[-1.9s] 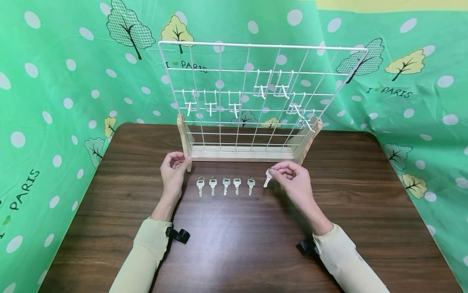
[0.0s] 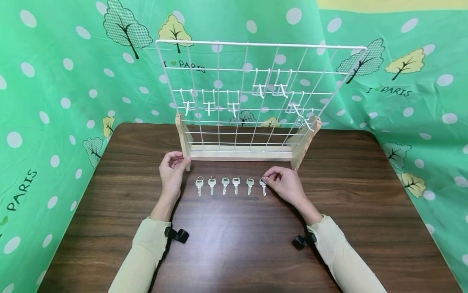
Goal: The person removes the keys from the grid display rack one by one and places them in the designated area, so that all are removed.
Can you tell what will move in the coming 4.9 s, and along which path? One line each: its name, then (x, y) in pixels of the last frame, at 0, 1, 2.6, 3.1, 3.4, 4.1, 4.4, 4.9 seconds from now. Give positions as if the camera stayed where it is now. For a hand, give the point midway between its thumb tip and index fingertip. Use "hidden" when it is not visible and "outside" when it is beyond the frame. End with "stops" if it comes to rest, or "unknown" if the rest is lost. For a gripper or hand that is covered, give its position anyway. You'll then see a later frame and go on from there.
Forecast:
right hand: (272, 179) (274, 177) (302, 137) (310, 132) (309, 130) (306, 133) (309, 133) (312, 131)

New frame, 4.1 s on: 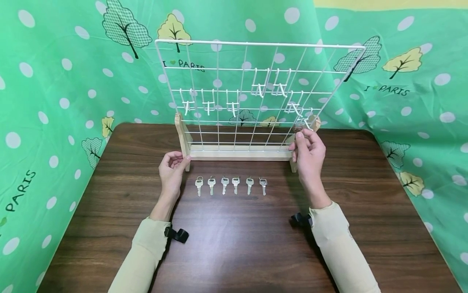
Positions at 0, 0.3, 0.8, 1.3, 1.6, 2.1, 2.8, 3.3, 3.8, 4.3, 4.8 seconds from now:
silver key with ring: (298, 128) (299, 129) (301, 134) (305, 137) (307, 139) (305, 145) (291, 167) (284, 177) (278, 183) (276, 185) (274, 186)
right hand: (305, 133) (308, 133) (311, 131) (317, 132) (318, 134) (317, 138) (303, 161) (295, 172) (289, 178) (286, 181) (285, 181)

